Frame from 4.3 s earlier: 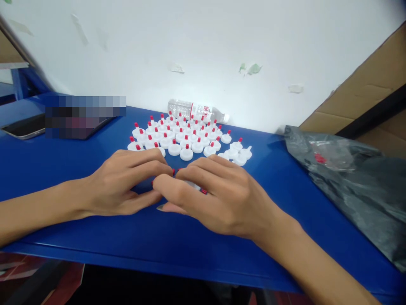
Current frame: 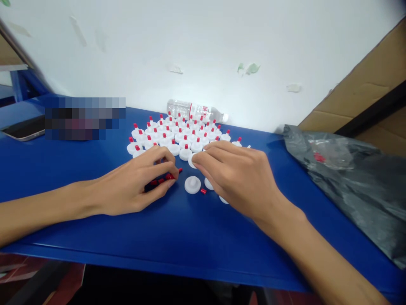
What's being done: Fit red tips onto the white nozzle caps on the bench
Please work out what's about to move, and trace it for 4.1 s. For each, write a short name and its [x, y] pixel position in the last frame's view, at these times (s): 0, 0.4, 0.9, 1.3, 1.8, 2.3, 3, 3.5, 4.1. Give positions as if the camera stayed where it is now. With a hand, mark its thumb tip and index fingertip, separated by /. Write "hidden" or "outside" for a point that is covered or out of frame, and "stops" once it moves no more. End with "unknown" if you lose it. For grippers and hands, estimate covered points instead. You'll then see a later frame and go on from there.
white nozzle cap: [193, 161] [193, 167] [192, 170] [194, 169] [192, 170] [193, 170] [200, 169] stops
right hand: [207, 160]/[201, 165] [206, 163]/[204, 169] [205, 163]/[203, 167] [198, 167]/[203, 166] [196, 171]/[197, 167] [201, 168]/[196, 168] [194, 168]/[196, 161] [194, 171]/[201, 165] [201, 165]/[203, 165]

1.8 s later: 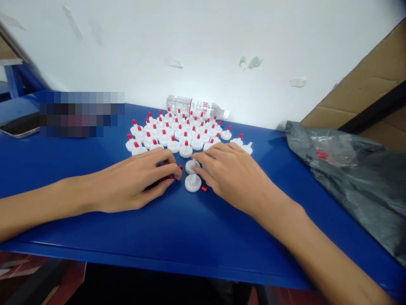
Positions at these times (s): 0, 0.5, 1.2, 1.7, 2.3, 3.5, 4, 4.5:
right hand: [196, 168]/[197, 164] [202, 165]/[196, 165] [194, 165]/[196, 158] [195, 168]/[201, 162] [201, 162]/[204, 162] [202, 166]/[204, 169] stops

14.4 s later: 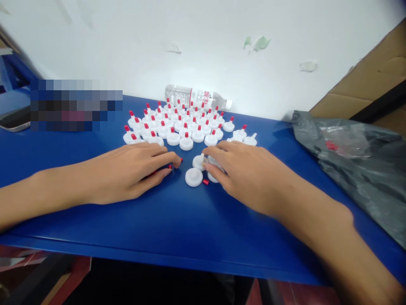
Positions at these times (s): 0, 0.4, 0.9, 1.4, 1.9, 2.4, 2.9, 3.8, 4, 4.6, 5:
right hand: [208, 164]/[209, 163] [207, 164]/[209, 163] [208, 165]/[210, 163] [208, 164]/[210, 164] [208, 164]/[210, 164] [207, 167]/[208, 163] [206, 168]/[207, 160] [201, 169]/[206, 161] stops

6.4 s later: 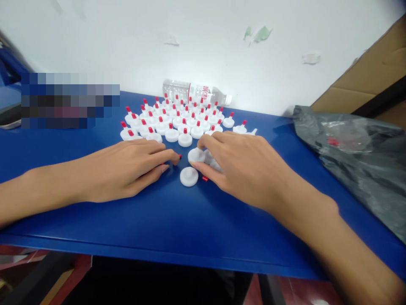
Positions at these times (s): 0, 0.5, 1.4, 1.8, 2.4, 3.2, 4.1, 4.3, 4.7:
white nozzle cap: [197, 156] [198, 158] [199, 163] stops
right hand: [196, 162]/[202, 151] [198, 163]/[203, 155] [200, 169]/[204, 160] stops

